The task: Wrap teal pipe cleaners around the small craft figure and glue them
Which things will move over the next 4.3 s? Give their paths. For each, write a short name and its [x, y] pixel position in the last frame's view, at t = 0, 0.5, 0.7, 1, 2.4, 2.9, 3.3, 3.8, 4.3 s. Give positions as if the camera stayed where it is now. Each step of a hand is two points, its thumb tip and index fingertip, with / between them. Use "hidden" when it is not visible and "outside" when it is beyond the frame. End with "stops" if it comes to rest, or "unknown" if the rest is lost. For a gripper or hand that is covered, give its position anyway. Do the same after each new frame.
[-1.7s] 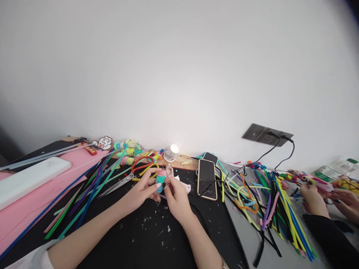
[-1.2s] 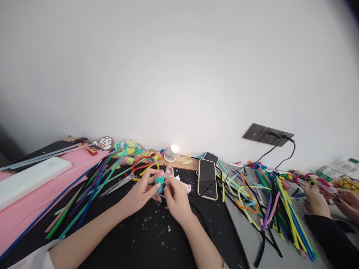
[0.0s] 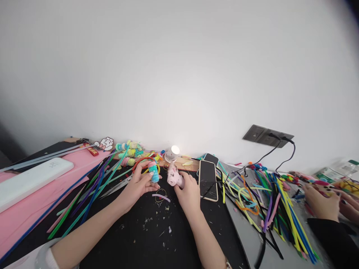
small teal and pink pipe cleaner figure: [153, 172] [151, 168] [152, 169] [152, 169] [153, 170] [161, 178] stops
left hand: [157, 170]/[153, 163] [155, 168]/[149, 159] [155, 168]/[149, 159] [155, 168]/[150, 159] [156, 171]/[152, 163] [159, 181]/[163, 174] [160, 181]/[163, 174] [161, 181]/[164, 173] [163, 183]/[164, 173]
right hand: [178, 185]/[177, 175] [171, 179]/[167, 182] [170, 180]/[169, 189] [170, 179]/[172, 192] [178, 187]/[178, 175] [168, 187]/[169, 186] [170, 184]/[171, 186] stops

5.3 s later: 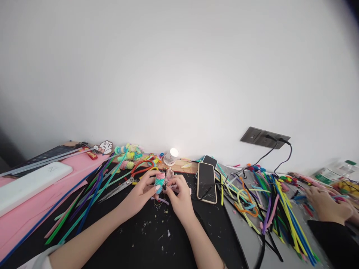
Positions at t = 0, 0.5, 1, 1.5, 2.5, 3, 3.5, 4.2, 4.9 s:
left hand: [160, 184]/[161, 176] [160, 185]/[162, 176] [160, 185]/[162, 174] [162, 186]/[162, 173] [158, 179]/[157, 169] [161, 187]/[163, 173] stops
right hand: [167, 187]/[166, 188] [167, 187]/[167, 187] [166, 187]/[167, 187] [165, 187]/[166, 188] [167, 187]/[168, 179] [157, 202]/[162, 173] [155, 201]/[161, 173] [156, 200]/[163, 173] [159, 198]/[164, 172]

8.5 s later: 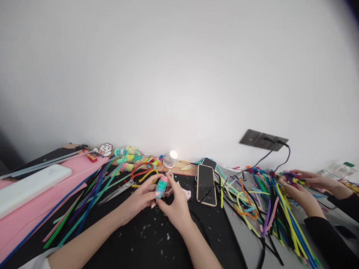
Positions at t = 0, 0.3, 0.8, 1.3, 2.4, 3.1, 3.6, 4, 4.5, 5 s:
small teal and pink pipe cleaner figure: [161, 188] [160, 188] [160, 188] [160, 188] [127, 164] [159, 191] [158, 188] [144, 168] [154, 184] [148, 175]
pink hot glue gun: [180, 189] [180, 189] [180, 189] [180, 189] [180, 189] [180, 189] [180, 189] [180, 189] [180, 189] [170, 185]
long teal pipe cleaner: [95, 200] [95, 200] [95, 200] [95, 200] hidden [131, 195] [151, 191] [176, 196] [149, 200] [131, 202]
left hand: [161, 189]/[165, 175] [160, 186]/[164, 175] [161, 186]/[164, 176] [161, 187]/[164, 176] [130, 165]/[130, 155] [156, 195]/[169, 187] [157, 192]/[166, 182] [146, 170]/[145, 162] [154, 180]/[158, 173] [151, 174]/[151, 167]
right hand: [159, 199]/[165, 173] [159, 199]/[165, 174] [159, 200]/[164, 174] [159, 200]/[163, 175] [173, 187]/[169, 180] [167, 185]/[159, 189] [189, 176]/[185, 183] [201, 176]/[197, 183] [166, 185]/[167, 179] [176, 195]/[175, 179]

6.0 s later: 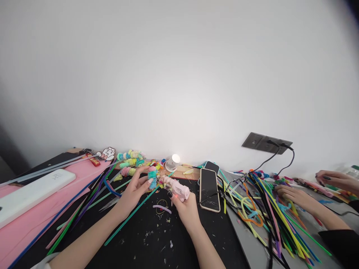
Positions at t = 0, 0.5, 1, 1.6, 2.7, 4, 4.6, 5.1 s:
left hand: [153, 177]/[151, 167] [153, 176]/[151, 166] [154, 176]/[153, 167] [154, 177]/[152, 167] [153, 177]/[151, 167] [152, 176]/[151, 166] [151, 175]/[149, 166] [157, 182]/[158, 173]
right hand: [171, 194]/[168, 194] [171, 193]/[169, 200] [170, 194]/[168, 200] [170, 193]/[174, 205] [172, 192]/[175, 205] [171, 192]/[172, 205] [178, 193]/[178, 188] [181, 192]/[182, 182]

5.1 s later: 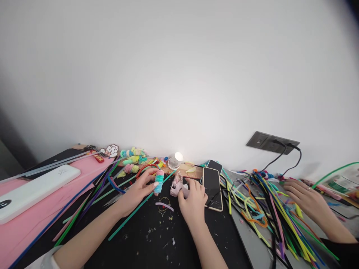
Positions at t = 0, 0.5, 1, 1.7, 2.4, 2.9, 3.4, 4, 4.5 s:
small teal and pink pipe cleaner figure: [159, 182] [158, 179] [155, 175] [153, 178] [160, 183] [161, 184] [162, 185] [162, 189] [163, 190]
long teal pipe cleaner: [141, 205] [155, 210] [162, 215] [153, 211] [161, 222] [170, 232] [173, 232] [176, 226] [176, 229]
left hand: [160, 180]/[161, 171] [157, 177]/[157, 164] [153, 174]/[153, 161] [151, 177]/[154, 165] [160, 182]/[161, 171] [161, 182]/[162, 173] [161, 183]/[164, 173] [163, 186]/[164, 174] [164, 188]/[166, 179]
right hand: [184, 191]/[185, 181] [167, 202]/[157, 193] [167, 198]/[159, 195] [169, 189]/[166, 199] [179, 184]/[174, 183] [177, 184]/[172, 190] [172, 188]/[171, 197] [172, 189]/[172, 198] [171, 191]/[173, 198]

